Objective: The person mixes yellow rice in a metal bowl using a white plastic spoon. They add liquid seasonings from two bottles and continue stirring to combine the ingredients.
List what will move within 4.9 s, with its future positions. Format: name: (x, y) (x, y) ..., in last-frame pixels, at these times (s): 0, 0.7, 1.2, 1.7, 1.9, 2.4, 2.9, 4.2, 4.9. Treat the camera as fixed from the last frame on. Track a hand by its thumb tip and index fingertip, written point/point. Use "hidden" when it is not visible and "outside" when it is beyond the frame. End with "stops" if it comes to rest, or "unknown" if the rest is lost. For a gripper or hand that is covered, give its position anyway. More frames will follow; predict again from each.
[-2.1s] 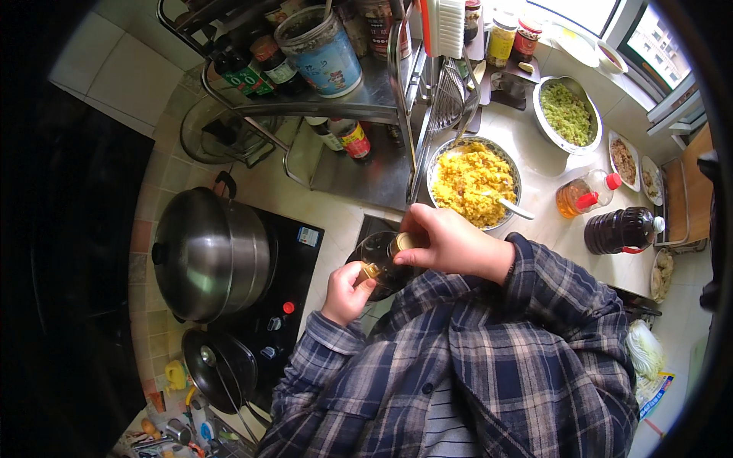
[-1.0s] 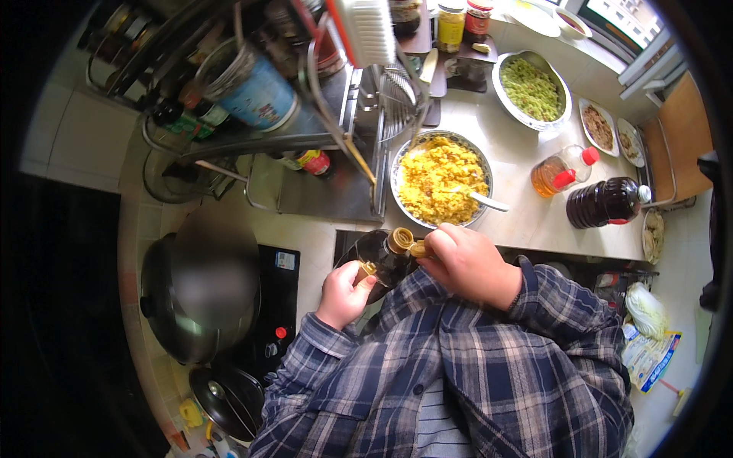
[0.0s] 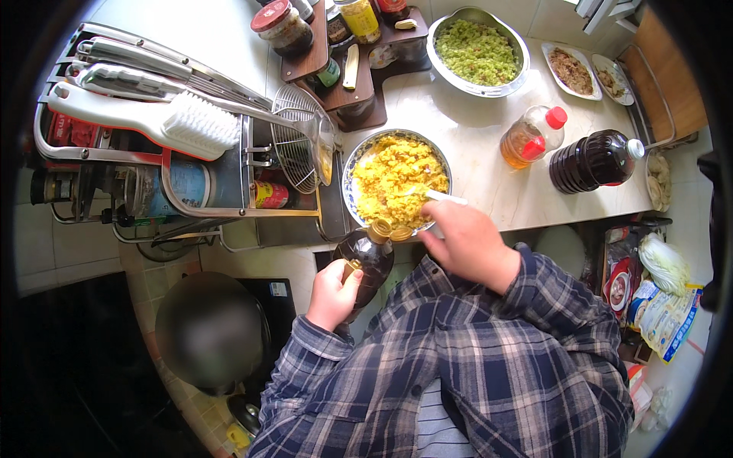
dark soy sauce bottle with gold cap: (365, 261) (360, 258) (359, 255) (360, 251) (359, 250) (362, 245) (360, 244) (353, 253) (325, 291)
white plastic spoon: (436, 196) (430, 191) (407, 206) (408, 202) (409, 202) (408, 202) (408, 199) (408, 170) (453, 183)
left hand: (361, 270)/(354, 275) (357, 269)/(351, 271) (355, 260)/(345, 270) (356, 257)/(347, 261) (355, 255)/(345, 260) (357, 252)/(347, 261) (355, 251)/(347, 260) (347, 263)/(341, 266) (307, 306)/(317, 304)
right hand: (426, 237)/(429, 216) (459, 209)/(454, 196) (446, 206)/(435, 210) (444, 202)/(434, 206) (445, 200)/(434, 206) (447, 199)/(437, 205) (451, 198)/(439, 203) (441, 174)/(431, 179) (488, 191)/(477, 191)

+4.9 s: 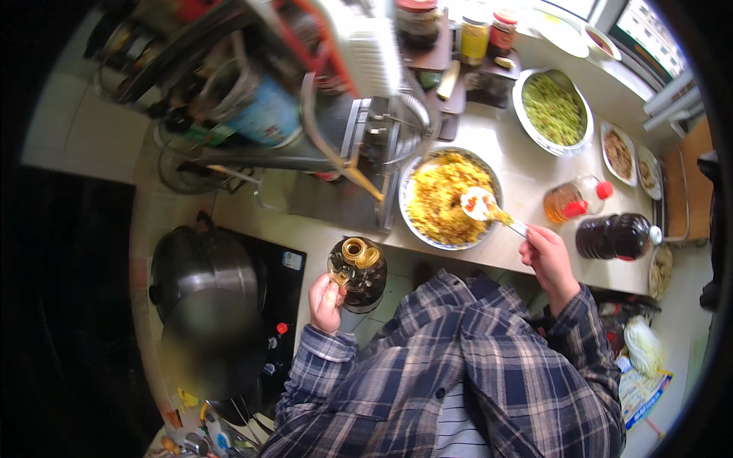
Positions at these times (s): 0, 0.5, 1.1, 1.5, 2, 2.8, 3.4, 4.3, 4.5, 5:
dark soy sauce bottle with gold cap: (359, 273) (301, 228) (287, 211) (296, 190) (303, 192) (300, 200) (312, 201) (338, 190) stops
white plastic spoon: (496, 214) (501, 217) (500, 216) (498, 221) (498, 223) (495, 222) (495, 221) (476, 209) (475, 206) (478, 227)
left hand: (337, 281)/(344, 284) (265, 241)/(283, 247) (245, 224)/(266, 231) (264, 195)/(278, 199) (269, 170)/(257, 179) (246, 171)/(270, 175) (261, 178)/(279, 178) (284, 154)/(295, 154) (285, 162)/(289, 156) (385, 231)/(376, 216)
right hand: (530, 230)/(520, 228) (536, 235)/(526, 233) (537, 235)/(527, 233) (536, 239)/(526, 237) (534, 239)/(524, 236) (531, 237)/(520, 236) (529, 235)/(519, 232) (506, 235)/(506, 233) (496, 227)/(496, 218) (506, 248)/(495, 236)

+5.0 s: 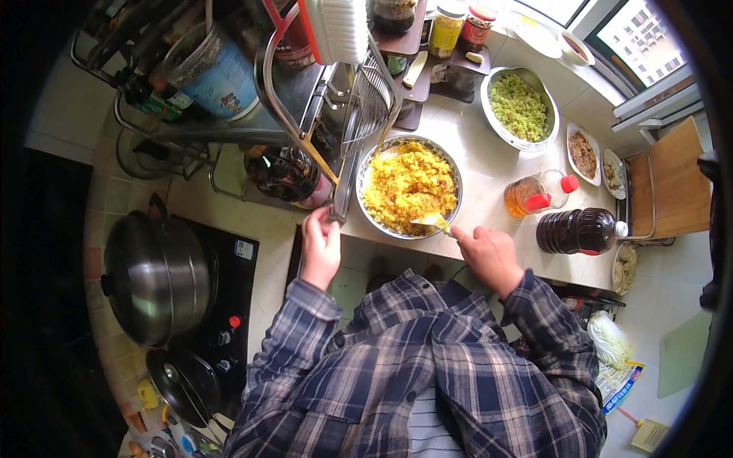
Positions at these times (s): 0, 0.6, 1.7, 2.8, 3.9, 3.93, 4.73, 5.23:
white plastic spoon: (438, 222) (419, 172) (418, 158) (444, 183) (403, 195) (403, 198) (428, 176) (403, 162)
left hand: (336, 225)/(326, 209) (340, 203)/(345, 196) (341, 206)/(346, 200) stops
right hand: (467, 244)/(455, 232) (442, 190)/(440, 186) (441, 177)/(434, 169) (453, 205)/(456, 208) (424, 217)/(424, 212) (425, 218)/(424, 212) (448, 191)/(446, 187) (426, 175)/(421, 169)

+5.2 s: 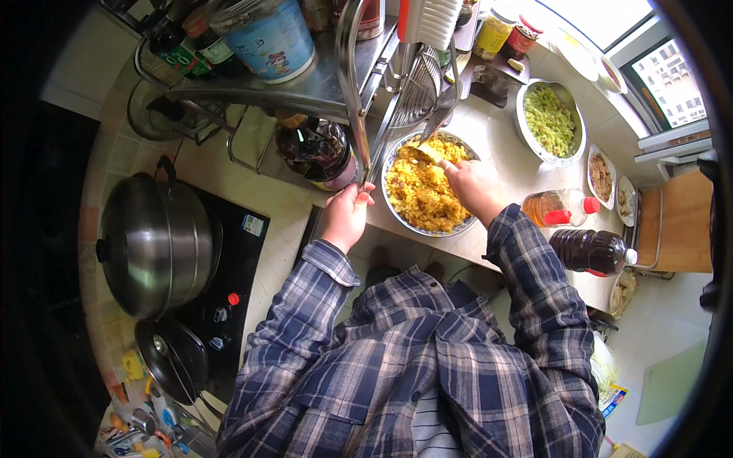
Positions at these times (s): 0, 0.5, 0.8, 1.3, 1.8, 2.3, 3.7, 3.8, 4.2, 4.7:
white plastic spoon: (433, 156) (442, 197) (445, 184) (421, 162) (450, 201) (450, 183) (448, 189) (456, 180) (451, 168) (475, 143)
patterned bowl of yellow rice: (432, 183) (432, 183) (432, 183) (432, 183) (432, 183) (439, 175) stops
right hand: (454, 172)/(449, 166) (471, 218)/(462, 210) (466, 205)/(464, 201) (443, 182)/(439, 172) (476, 231)/(469, 216) (471, 208)/(468, 195) (472, 219)/(467, 204) (475, 212)/(473, 197) (464, 191)/(464, 185) (488, 168)/(487, 158)

